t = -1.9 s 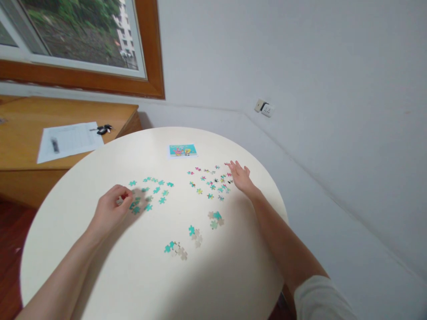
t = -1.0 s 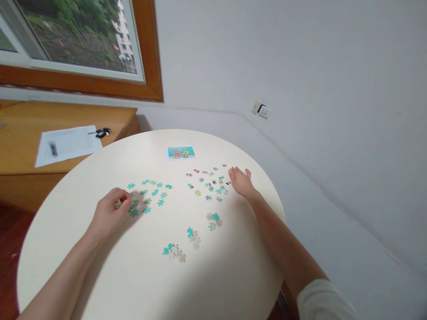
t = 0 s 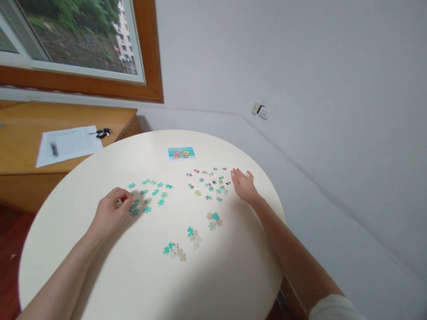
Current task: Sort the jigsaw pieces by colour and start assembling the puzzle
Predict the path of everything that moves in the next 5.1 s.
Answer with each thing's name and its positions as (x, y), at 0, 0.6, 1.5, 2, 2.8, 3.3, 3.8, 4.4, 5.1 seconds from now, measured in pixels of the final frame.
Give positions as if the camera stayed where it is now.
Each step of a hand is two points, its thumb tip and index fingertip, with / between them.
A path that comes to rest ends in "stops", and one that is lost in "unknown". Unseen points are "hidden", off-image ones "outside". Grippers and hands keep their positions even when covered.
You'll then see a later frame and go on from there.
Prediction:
right hand: (232, 175)/(227, 173) (235, 189)/(229, 186) (222, 179)/(217, 179) (223, 181)/(218, 179) (227, 185)/(223, 181) (229, 197)/(224, 191) (233, 201)/(228, 194) (222, 208)/(214, 201) (211, 206)/(203, 200)

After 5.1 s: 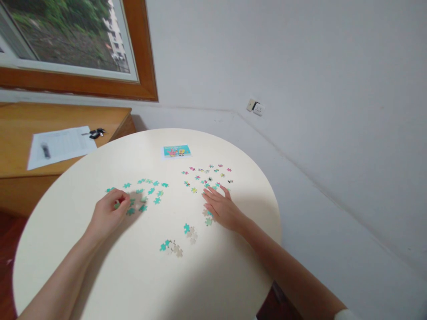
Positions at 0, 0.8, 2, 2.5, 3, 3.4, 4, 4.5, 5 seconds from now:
right hand: (207, 203)/(200, 197) (218, 200)/(211, 195) (209, 194)/(205, 192) (211, 180)/(209, 179) (204, 183)/(203, 184) (195, 181)/(195, 182) (206, 180)/(203, 180) (201, 182)/(198, 183) (210, 189)/(206, 188)

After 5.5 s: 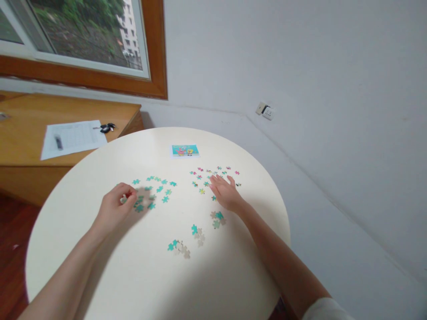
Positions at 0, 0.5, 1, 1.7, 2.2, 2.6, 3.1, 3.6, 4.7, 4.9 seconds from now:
right hand: (212, 185)/(208, 180) (219, 187)/(217, 182) (215, 181)/(213, 176) (220, 177)/(219, 175) (222, 185)/(219, 182) (217, 173)/(215, 171) (221, 172)/(217, 173) (227, 170)/(224, 169) (229, 167)/(225, 167) (236, 170)/(233, 169)

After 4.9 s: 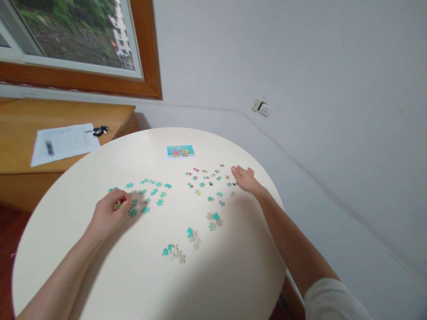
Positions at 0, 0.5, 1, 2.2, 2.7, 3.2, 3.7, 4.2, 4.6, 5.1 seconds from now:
black and green jigsaw piece: (234, 184) (234, 184) (234, 184) (234, 184) (234, 184) (234, 175) stops
right hand: (233, 169)/(230, 168) (231, 170)/(229, 170) (232, 173)/(227, 172) (227, 187)/(222, 187) (237, 183)/(232, 182) (233, 180)/(229, 178) (238, 188)/(233, 184) (235, 192)/(230, 185) (229, 196)/(223, 186) (225, 200)/(218, 192)

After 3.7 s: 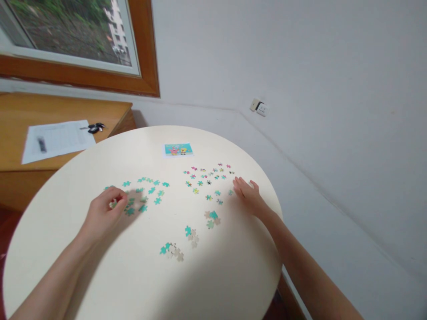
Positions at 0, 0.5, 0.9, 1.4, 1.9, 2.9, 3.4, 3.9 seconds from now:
right hand: (236, 187)/(230, 182) (233, 190)/(228, 184) (227, 194)/(221, 185) (223, 198)/(216, 190) (221, 193)/(215, 186) (233, 194)/(229, 187) (217, 205)/(207, 195) (212, 216)/(208, 210)

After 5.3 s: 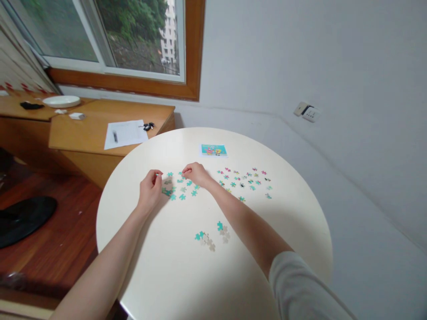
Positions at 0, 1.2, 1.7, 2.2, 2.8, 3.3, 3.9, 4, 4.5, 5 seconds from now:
teal jigsaw piece: (220, 225) (220, 225) (220, 225) (218, 225) (186, 168) (173, 173) stops
beige patterned jigsaw piece: (206, 237) (206, 237) (206, 237) (206, 237) (206, 237) (206, 237) (206, 237) (206, 237) (208, 236) (206, 214)
right hand: (183, 176)/(182, 176) (218, 223)/(221, 222) (221, 232)/(219, 224) (218, 228)/(218, 224) (187, 168)/(182, 169) (176, 175)/(171, 175) (179, 176)/(178, 174) (185, 182)/(183, 182) (201, 248)/(203, 240) (209, 218)/(202, 222)

